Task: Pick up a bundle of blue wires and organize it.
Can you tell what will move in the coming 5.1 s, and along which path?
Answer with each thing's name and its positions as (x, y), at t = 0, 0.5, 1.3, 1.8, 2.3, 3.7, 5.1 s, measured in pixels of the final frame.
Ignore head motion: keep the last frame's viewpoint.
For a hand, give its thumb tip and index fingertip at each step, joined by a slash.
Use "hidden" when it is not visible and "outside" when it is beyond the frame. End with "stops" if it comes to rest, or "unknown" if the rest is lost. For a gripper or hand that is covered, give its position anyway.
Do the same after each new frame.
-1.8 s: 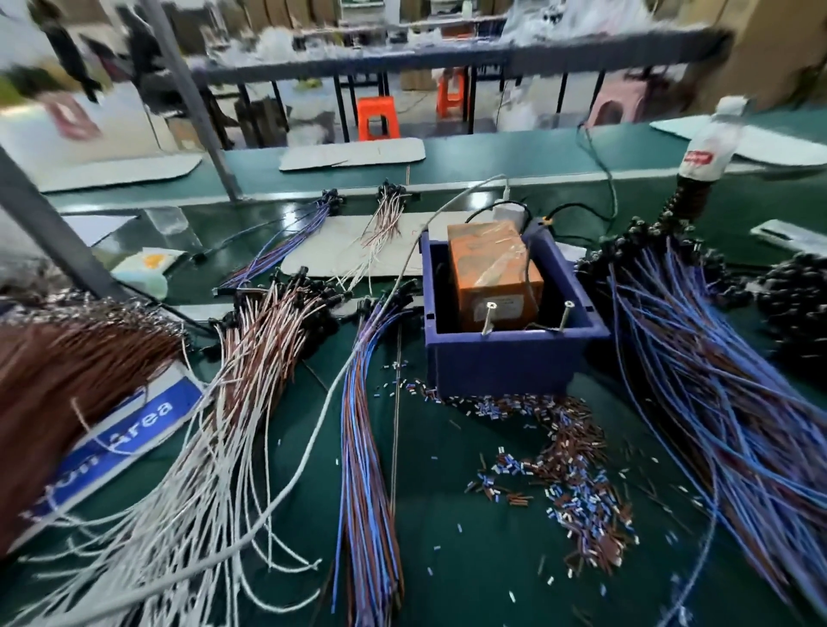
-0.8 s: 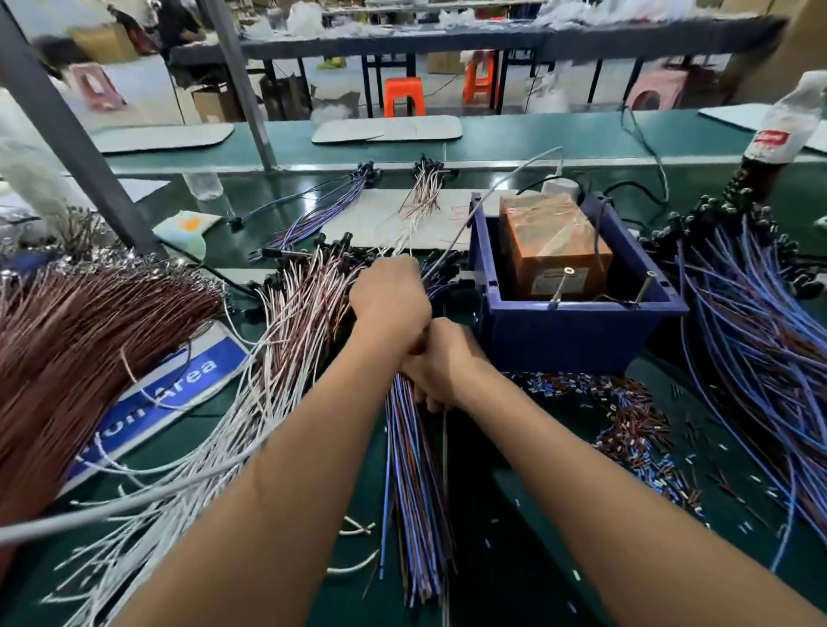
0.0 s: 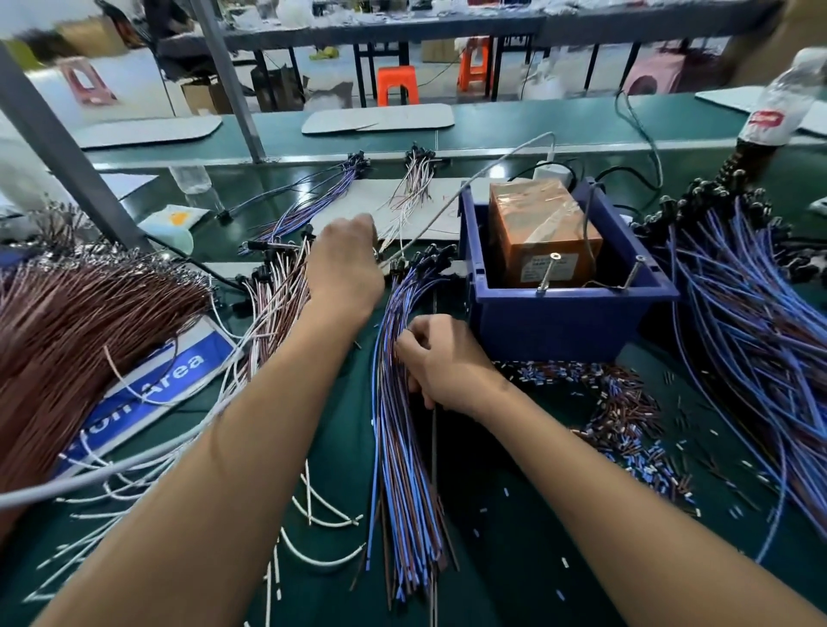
blue and brown wire with indicator lamp: hidden hidden (436, 307) (565, 373) (541, 459) (530, 532) (537, 466)
left hand: (359, 258)/(364, 240) (416, 275)/(394, 271) (348, 148)/(375, 161) (595, 364)/(575, 347) (565, 376)/(558, 364) (560, 369)/(570, 384) (538, 332)/(529, 326)
right hand: (407, 340)/(412, 366) (397, 334)/(407, 361) (430, 319)/(442, 356) (664, 351)/(619, 337) (613, 342)/(584, 363) (577, 341)/(562, 354) (567, 357)/(573, 380)

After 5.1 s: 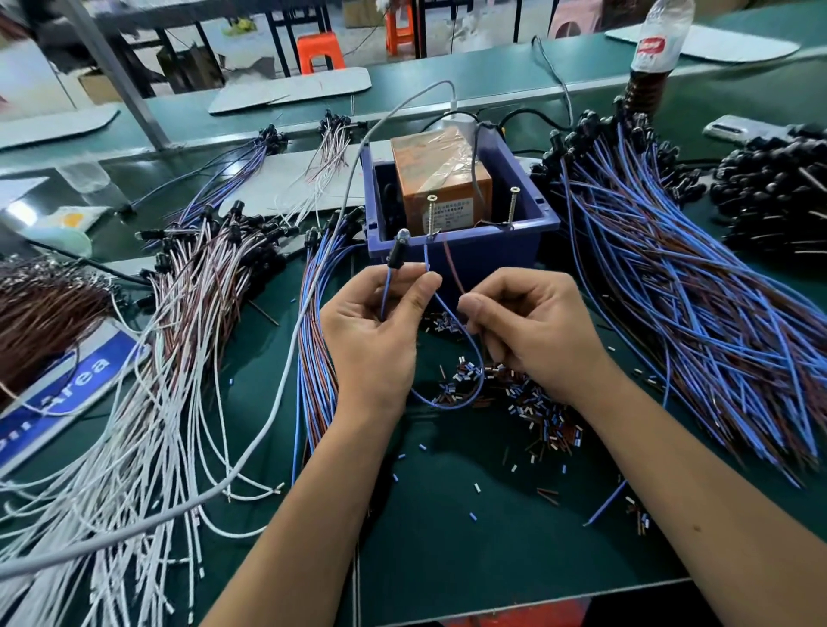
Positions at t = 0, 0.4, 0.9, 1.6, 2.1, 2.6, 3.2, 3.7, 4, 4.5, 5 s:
blue and brown wire with indicator lamp: (446, 406) (441, 383) (460, 382) (457, 388) (453, 389) (456, 390) (488, 318) (767, 196) (806, 145) (713, 239) hidden
left hand: (433, 278)/(422, 273) (386, 247)/(397, 254) (416, 239)/(425, 255) (415, 244)/(427, 257) (414, 249)/(423, 248) (417, 246)/(429, 289) (441, 223)/(468, 241) (693, 147)/(774, 147) (695, 69)/(746, 92) (680, 202)/(703, 205) (306, 360)/(309, 380)
right hand: (464, 298)/(472, 320) (508, 275)/(505, 298) (525, 268)/(519, 303) (551, 248)/(556, 304) (551, 248)/(549, 207) (549, 260)/(529, 229) (597, 244)/(590, 209) (825, 190)/(781, 184) outside (720, 277)/(724, 255) (349, 360)/(372, 373)

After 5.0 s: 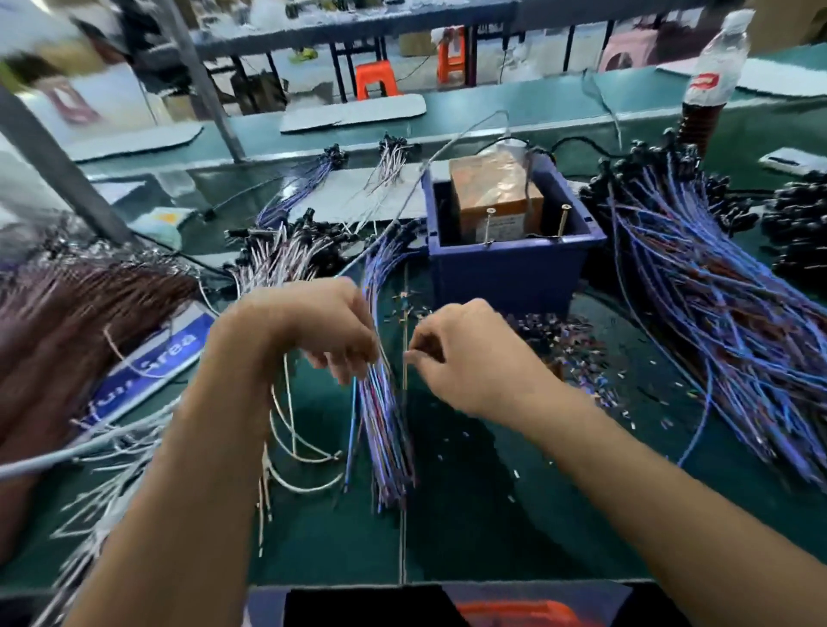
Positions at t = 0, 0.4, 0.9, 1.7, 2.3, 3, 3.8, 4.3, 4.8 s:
blue and brown wire with indicator lamp: hidden hidden (367, 302) (448, 277) (509, 300) (514, 300) (486, 292) (499, 340) (505, 344)
left hand: (363, 348)/(364, 366) (380, 264)/(380, 255) (370, 236)/(365, 240) (407, 202)/(407, 228) (480, 304)/(482, 303) (492, 303)/(492, 310) (472, 293)/(474, 306) (500, 293)/(508, 301) (500, 281)/(504, 295)
right hand: (402, 349)/(420, 363) (352, 340)/(384, 349) (343, 338)/(392, 352) (491, 279)/(489, 290) (563, 294)/(563, 296) (556, 279)/(553, 286) (610, 253)/(606, 258) (532, 269)/(521, 277) (537, 262)/(523, 276)

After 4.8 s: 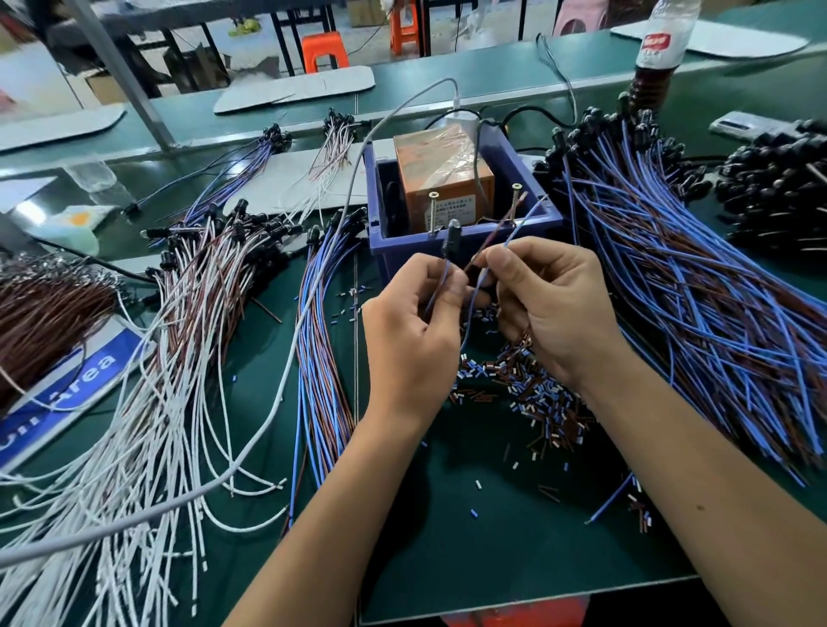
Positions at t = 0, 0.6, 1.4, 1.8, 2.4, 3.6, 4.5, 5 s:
blue and brown wire with indicator lamp: (463, 343) (449, 379) (448, 374) (448, 376) (449, 371) (782, 159) hidden hidden
left hand: (454, 272)/(459, 289) (396, 283)/(414, 260) (393, 291)/(417, 270) (395, 294)/(419, 274) (386, 291)/(410, 268) (724, 96)/(714, 110) (427, 380)/(412, 402) (307, 273)/(300, 261)
right hand: (492, 250)/(478, 265) (518, 243)/(498, 280) (533, 253)/(517, 282) (524, 247)/(508, 283) (526, 249)/(511, 285) outside (445, 347)/(466, 352) (322, 335)/(349, 342)

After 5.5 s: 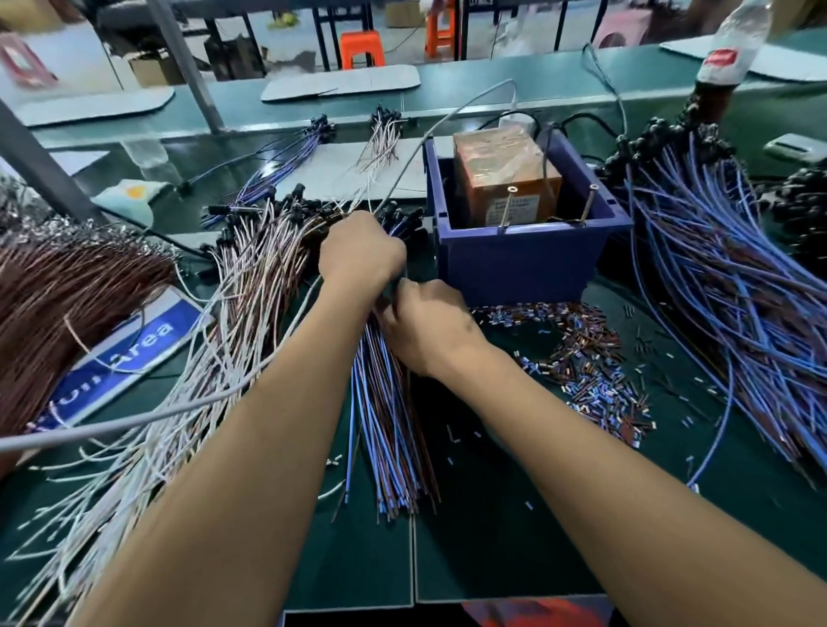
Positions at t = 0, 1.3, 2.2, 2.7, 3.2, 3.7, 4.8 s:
blue and brown wire with indicator lamp: hidden (524, 300) (504, 393) (494, 401) (490, 434) (476, 430) (458, 427)
left hand: (380, 253)/(371, 254) (509, 232)/(507, 252) (504, 248)/(519, 259) (534, 300)/(534, 298) (546, 297)/(551, 302) (529, 295)/(534, 303) (516, 311)/(520, 318)
right hand: (378, 294)/(401, 307) (643, 225)/(588, 234) (561, 258)/(527, 263) (600, 236)/(585, 248) (558, 271)/(540, 284) (546, 273)/(531, 288) (544, 277)/(542, 294)

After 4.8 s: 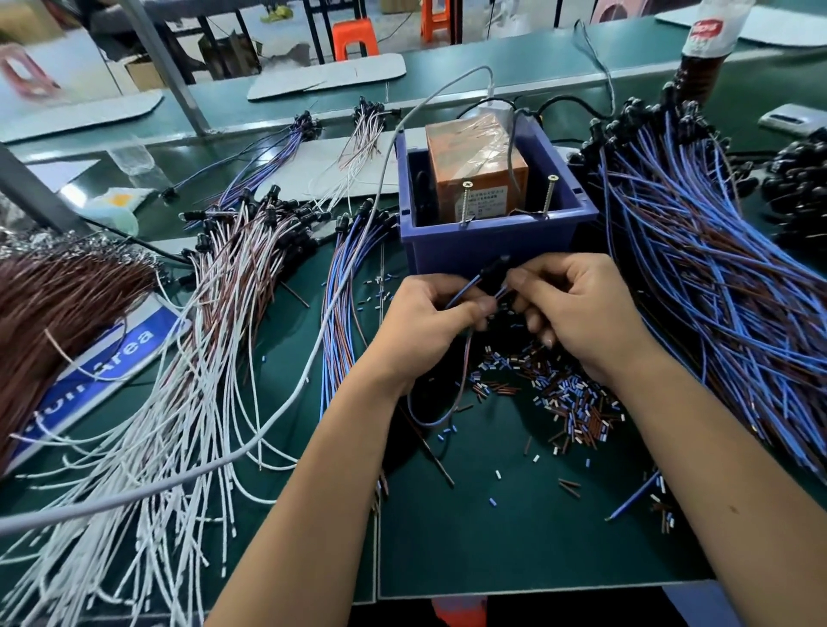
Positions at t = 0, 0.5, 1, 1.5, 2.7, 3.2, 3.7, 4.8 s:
blue and brown wire with indicator lamp: (429, 424) (455, 404) (460, 381) (459, 377) (464, 371) (459, 374) (462, 376) outside
left hand: (485, 306)/(487, 314) (475, 265)/(477, 269) (449, 242)/(456, 261) (422, 249)/(442, 244) (435, 246)/(438, 230) (434, 245)/(442, 235) (437, 245)/(449, 233) (811, 133)/outside
right hand: (513, 270)/(510, 288) (475, 298)/(475, 318) (501, 274)/(512, 290) (521, 271)/(534, 284) (572, 227)/(558, 247) (568, 225)/(551, 245) (560, 226)/(545, 246) outside

